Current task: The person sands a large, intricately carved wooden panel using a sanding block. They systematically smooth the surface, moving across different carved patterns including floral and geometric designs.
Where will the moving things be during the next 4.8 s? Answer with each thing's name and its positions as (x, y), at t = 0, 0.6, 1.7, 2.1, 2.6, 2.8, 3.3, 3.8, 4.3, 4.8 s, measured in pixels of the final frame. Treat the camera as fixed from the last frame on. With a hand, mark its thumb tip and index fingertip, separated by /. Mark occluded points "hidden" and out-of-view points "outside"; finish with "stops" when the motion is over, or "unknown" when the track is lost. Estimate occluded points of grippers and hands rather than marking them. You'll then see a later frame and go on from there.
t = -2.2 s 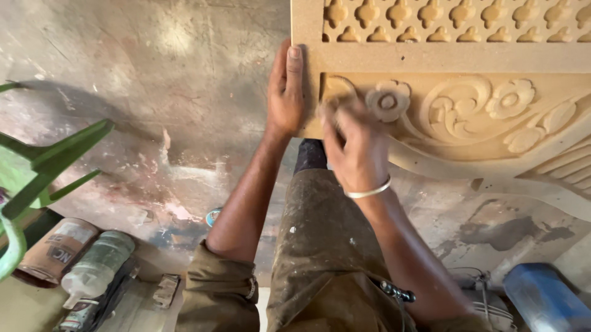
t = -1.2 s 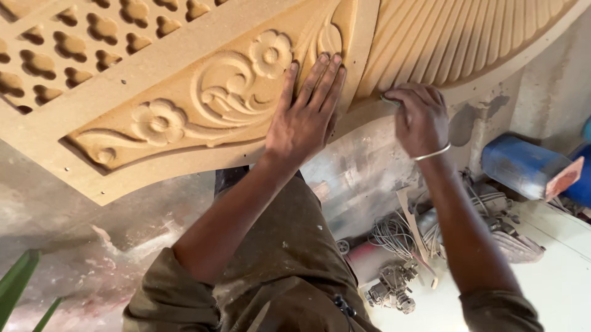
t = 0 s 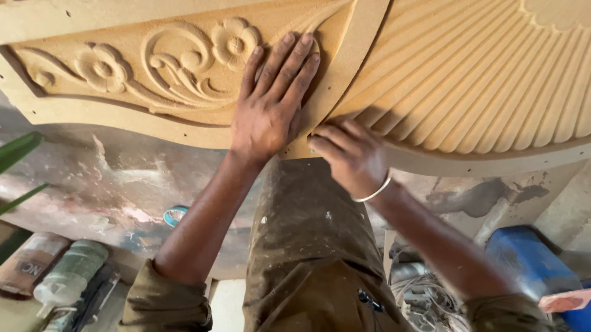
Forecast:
small folded sandpaper piece: (312, 139) (314, 135) (434, 149) (402, 141) (376, 149) (311, 141) (301, 137) (353, 119) (413, 98) (483, 74)
left hand: (299, 97)/(315, 53) (291, 94)/(306, 51) (344, 98)/(351, 66) (314, 89)/(310, 51) (295, 82)/(293, 48) (298, 81)/(294, 46) (295, 79)/(294, 44) (295, 78)/(292, 43) (270, 81)/(264, 50) (311, 99)/(301, 67)
right hand: (335, 135)/(330, 139) (335, 142)/(325, 137) (442, 143)/(427, 141) (391, 169)/(399, 140) (378, 159)/(375, 141) (328, 149)/(324, 140) (339, 144)/(333, 135) (373, 144)/(370, 134) (423, 122)/(421, 109) (445, 101)/(443, 87)

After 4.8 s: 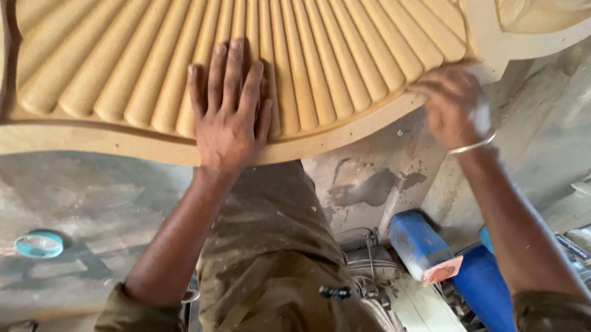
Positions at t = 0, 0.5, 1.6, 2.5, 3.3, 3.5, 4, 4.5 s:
small folded sandpaper piece: (414, 90) hidden (406, 70) hidden hidden (330, 83) (285, 120) (299, 114)
left hand: (264, 102)/(254, 67) (253, 99)/(243, 65) (309, 98)/(307, 55) (305, 96)/(309, 57) (257, 91)/(254, 54) (222, 96)/(215, 60) (272, 118)/(263, 75) (292, 125)/(291, 104)
right hand: (384, 112)/(382, 100) (337, 148)/(347, 121) (392, 80)/(386, 74) (397, 92)/(390, 90) (318, 116)/(312, 113) (319, 104)/(315, 97) (295, 113)/(295, 111) (368, 48)/(366, 39)

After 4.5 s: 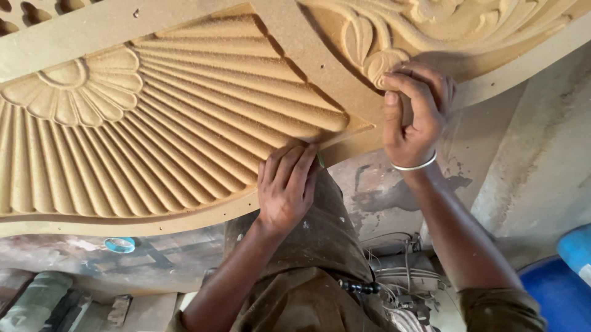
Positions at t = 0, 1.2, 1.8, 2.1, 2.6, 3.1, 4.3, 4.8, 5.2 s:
small folded sandpaper piece: (319, 157) hidden hidden hidden hidden hidden (328, 129) (326, 115) (323, 101)
left hand: (312, 166)/(310, 148) (335, 142)/(352, 136) (335, 150)/(348, 132) (338, 140)/(351, 126) (333, 141)/(343, 129) (288, 170)/(297, 158) (322, 156)/(325, 146) (290, 152)/(300, 138) (319, 109)/(325, 73)
right hand: (390, 96)/(389, 85) (401, 98)/(397, 72) (400, 98)/(393, 71) (399, 98)/(394, 70) (402, 95)/(397, 67) (413, 89)/(408, 66) (336, 130)/(334, 122) (302, 140)/(305, 114) (317, 124)/(335, 80)

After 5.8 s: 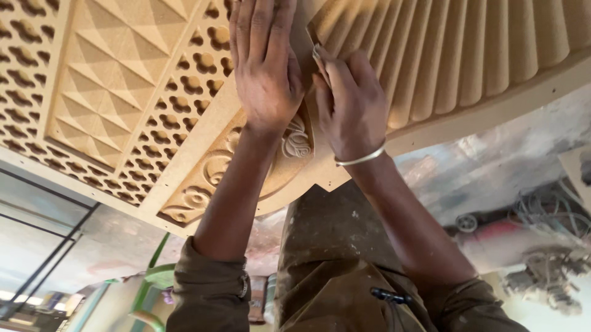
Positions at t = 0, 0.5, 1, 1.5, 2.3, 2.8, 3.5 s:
small folded sandpaper piece: (319, 63) (331, 84) (326, 73) (308, 31) (335, 99) (311, 26) (315, 45)
left hand: (279, 52)/(283, 2) (276, 47)/outside (275, 43)/outside (275, 42)/outside (277, 41)/outside (274, 35)/outside (280, 31)/outside
right hand: (325, 77)/(325, 57) (329, 79)/(330, 53) (329, 84)/(331, 55) (327, 83)/(329, 57) (330, 89)/(332, 63) (332, 80)/(333, 48) (329, 95)/(333, 71)

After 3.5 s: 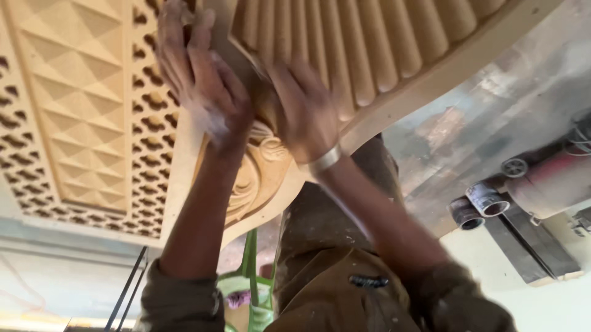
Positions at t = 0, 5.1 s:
small folded sandpaper piece: (260, 70) (194, 108)
right hand: (291, 114)/(286, 90) (200, 113)/(201, 116)

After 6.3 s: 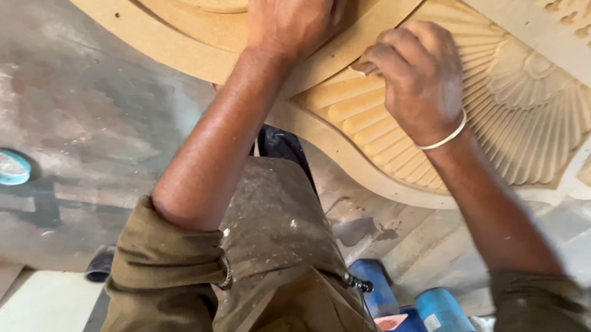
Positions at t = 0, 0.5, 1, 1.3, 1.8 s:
small folded sandpaper piece: (362, 67) (467, 71) (377, 88) (375, 88) (339, 112)
right hand: (371, 79)/(354, 81) (447, 90)/(471, 55) (404, 79)/(392, 82) (383, 83)/(382, 82) (368, 85)/(357, 85)

